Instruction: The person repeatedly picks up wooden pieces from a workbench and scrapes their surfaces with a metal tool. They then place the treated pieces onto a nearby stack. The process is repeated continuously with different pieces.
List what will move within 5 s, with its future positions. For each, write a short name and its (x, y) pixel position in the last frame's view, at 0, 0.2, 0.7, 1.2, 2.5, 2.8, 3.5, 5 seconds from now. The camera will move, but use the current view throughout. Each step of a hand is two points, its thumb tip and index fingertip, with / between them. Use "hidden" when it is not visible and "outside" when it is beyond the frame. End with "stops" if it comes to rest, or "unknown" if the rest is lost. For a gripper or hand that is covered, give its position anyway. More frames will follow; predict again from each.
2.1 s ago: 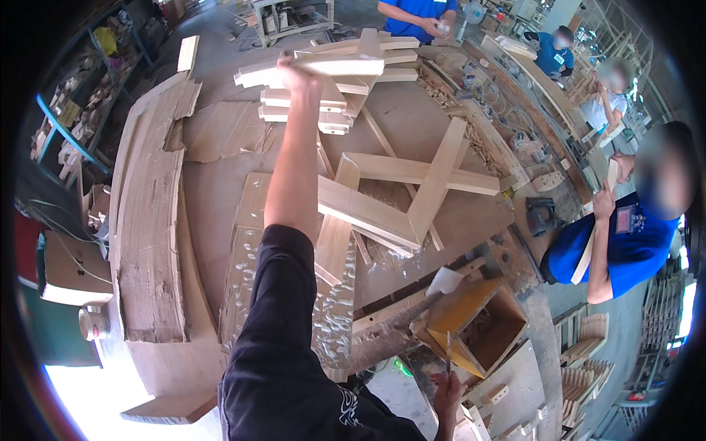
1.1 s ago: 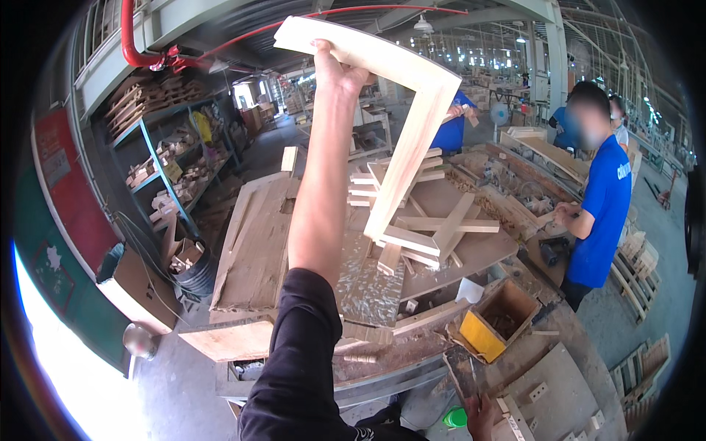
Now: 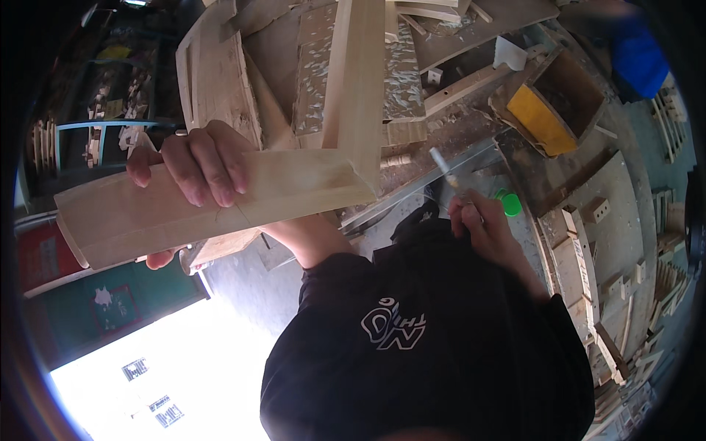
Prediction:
L-shaped wooden piece: (289, 182) (282, 184) (271, 194) (257, 173) outside outside (151, 62) (269, 90)
metal scraper: (448, 174) (415, 166) (359, 161) (363, 166) (493, 72) (461, 72) (431, 82) (371, 118)
left hand: (156, 277)/(138, 181) (141, 271)/(127, 180) (118, 236)/(104, 164) (114, 212)/(106, 131) unknown
right hand: (464, 203)/(454, 212) (445, 180)/(442, 182) (405, 163)/(420, 157) (401, 170)/(421, 164) (507, 104)/(499, 135) (488, 104)/(480, 117) (438, 88)/(437, 81) (410, 143)/(399, 120)

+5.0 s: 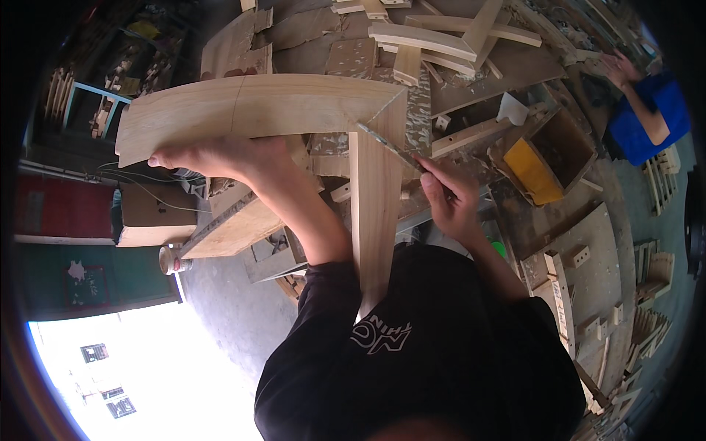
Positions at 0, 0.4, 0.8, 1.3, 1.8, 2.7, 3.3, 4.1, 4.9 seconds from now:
L-shaped wooden piece: (314, 105) (314, 107) (306, 111) (292, 113) (328, 85) (314, 98) (599, 162) (588, 393) (569, 373)
metal scraper: (394, 149) (408, 136) (419, 116) (431, 116) (445, 131) (448, 136) (626, 286) outside (578, 438)
left hand: (156, 170)/(170, 103) (152, 169)/(162, 114) (147, 180)/(156, 117) (151, 164)/(167, 114) (206, 91)/(222, 67) (167, 116)/(195, 71) (623, 146)/(601, 100) (555, 408)/(584, 401) (545, 327)/(568, 327)
right hand: (423, 175)/(417, 154) (436, 165)/(431, 145) (443, 147)/(439, 132) (441, 108)/(442, 124) (456, 132)/(462, 146) (455, 144)/(451, 156) (612, 277)/(600, 260) (571, 401)/(569, 419) (584, 405)/(573, 425)

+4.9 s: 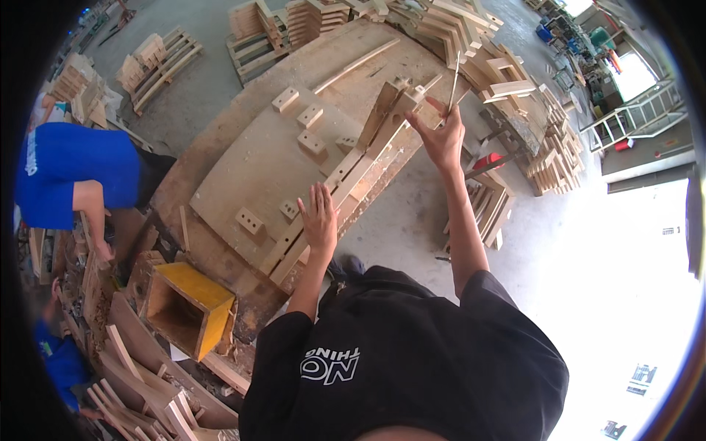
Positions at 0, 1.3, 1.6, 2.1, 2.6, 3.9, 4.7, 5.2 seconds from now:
L-shaped wooden piece: (373, 160) (364, 173) (365, 173) (366, 174) (375, 172) (540, 178) (535, 84) (506, 61)
metal scraper: (453, 86) (429, 101) (426, 103) (424, 103) (472, 137) (614, 235) (582, 154) (532, 128)
left hand: (338, 210)/(324, 185) (325, 251)/(301, 232) (329, 229)/(304, 207) (343, 222)/(312, 198) (330, 230)/(324, 210) (508, 185)/(501, 166) (530, 70)/(533, 59) (509, 59)/(511, 59)
right hand: (405, 116)/(437, 106) (382, 110)/(418, 104) (374, 119)/(417, 105) (369, 134)/(418, 113) (425, 143)/(445, 140) (600, 221)/(596, 230) (569, 157)/(570, 162) (526, 124)/(524, 127)

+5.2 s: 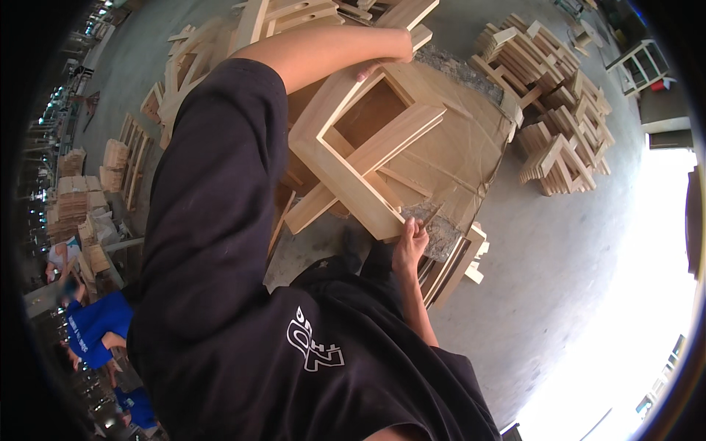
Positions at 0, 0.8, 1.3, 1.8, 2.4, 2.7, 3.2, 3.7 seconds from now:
L-shaped wooden piece: (322, 112) (353, 87) (340, 90) (299, 118) hidden hidden hidden hidden
metal scraper: (430, 218) (420, 187) (421, 182) (391, 183) (229, 383) (225, 397) (203, 401) (210, 410)
left hand: (351, 78)/(380, 57) (350, 107)/(332, 78) (353, 101)/(334, 72) (280, 274)/(272, 269) (252, 388)/(250, 387) (236, 415)/(235, 416) outside (201, 435)/outside
right hand: (411, 219)/(409, 225) (392, 198)/(399, 214) (398, 195)/(404, 210) (380, 217)/(368, 217) (238, 388)/(243, 385) (229, 399)/(232, 397) (206, 403)/(210, 401) (214, 413)/(215, 411)

